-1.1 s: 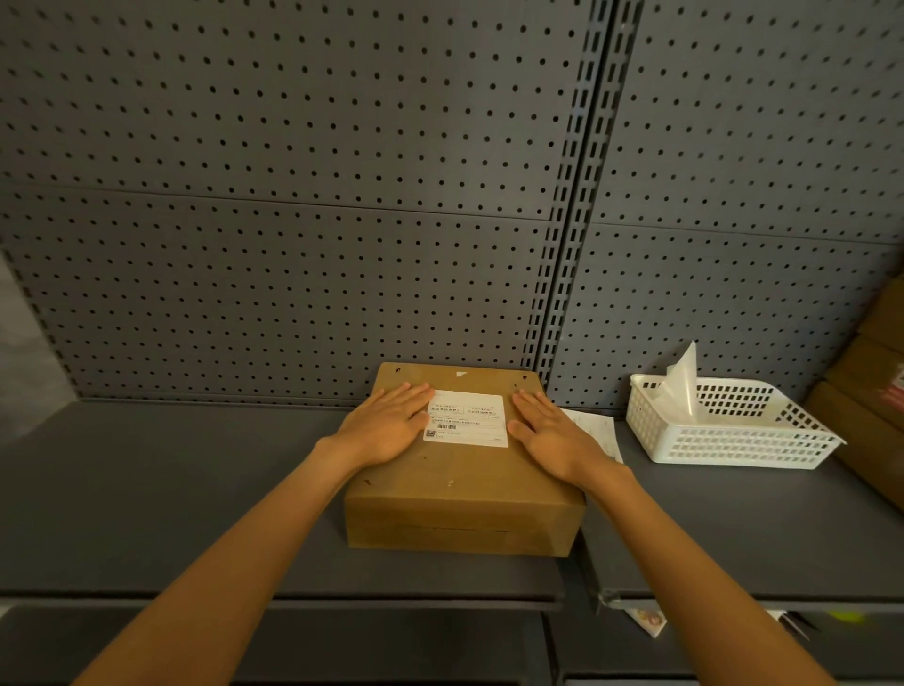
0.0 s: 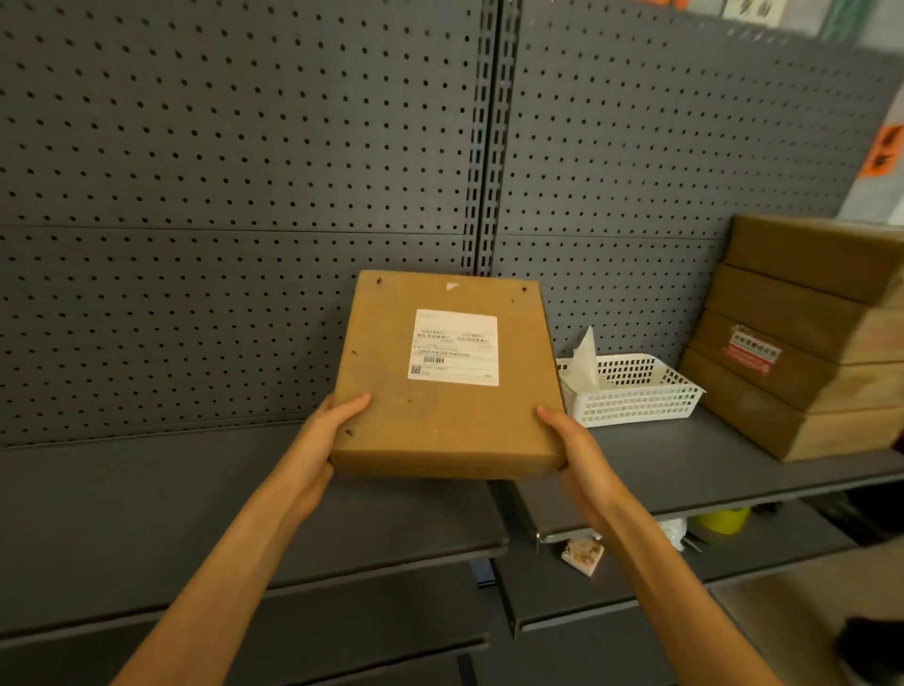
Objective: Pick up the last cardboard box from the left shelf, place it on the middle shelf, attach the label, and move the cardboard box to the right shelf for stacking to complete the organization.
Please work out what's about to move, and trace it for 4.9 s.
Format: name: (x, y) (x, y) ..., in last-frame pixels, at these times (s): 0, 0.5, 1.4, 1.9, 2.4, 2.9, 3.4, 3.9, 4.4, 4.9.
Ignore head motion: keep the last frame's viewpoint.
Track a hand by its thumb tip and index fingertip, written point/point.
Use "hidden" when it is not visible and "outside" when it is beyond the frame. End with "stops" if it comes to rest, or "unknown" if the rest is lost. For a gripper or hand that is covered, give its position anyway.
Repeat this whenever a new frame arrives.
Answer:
brown cardboard box with white label: (449, 373) (662, 303) outside outside outside outside outside outside outside outside
left hand: (370, 393)/(369, 383) (573, 330)/(553, 307) outside outside outside outside outside outside outside/(880, 194) outside/(893, 214)
right hand: (534, 405)/(527, 398) (785, 375)/(760, 349) outside outside outside outside outside outside outside outside

